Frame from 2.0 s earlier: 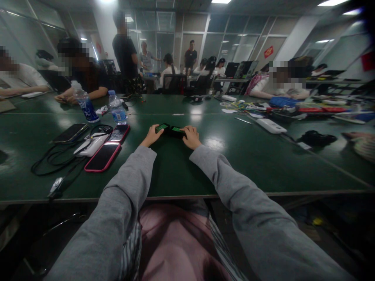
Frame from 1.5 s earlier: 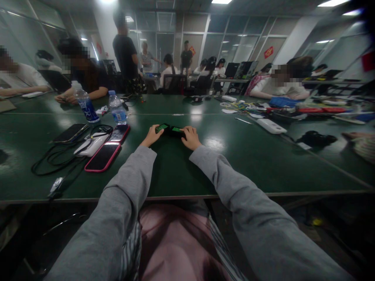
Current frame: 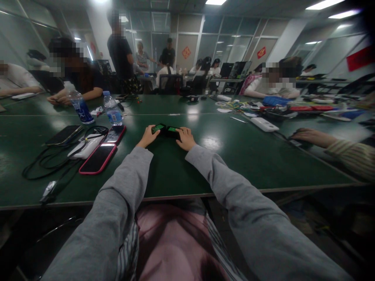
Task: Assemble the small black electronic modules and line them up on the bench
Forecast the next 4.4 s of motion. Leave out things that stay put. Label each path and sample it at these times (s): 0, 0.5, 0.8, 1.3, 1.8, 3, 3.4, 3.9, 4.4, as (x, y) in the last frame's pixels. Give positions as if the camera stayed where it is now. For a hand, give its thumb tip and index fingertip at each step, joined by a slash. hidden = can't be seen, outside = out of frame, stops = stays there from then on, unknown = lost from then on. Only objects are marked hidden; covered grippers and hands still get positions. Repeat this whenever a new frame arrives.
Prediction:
small black module with green circuit board: (173, 131) (174, 131) (174, 131) (176, 131) (178, 130) (179, 130) (180, 129) (183, 128) (185, 129)
right hand: (177, 141)/(176, 130) (177, 141)/(176, 130) (177, 139)/(176, 130) (178, 137)/(178, 129) (180, 136)/(183, 128) (180, 136)/(182, 129) (181, 132)/(184, 125) (184, 128)/(185, 122) (185, 125)/(187, 121)

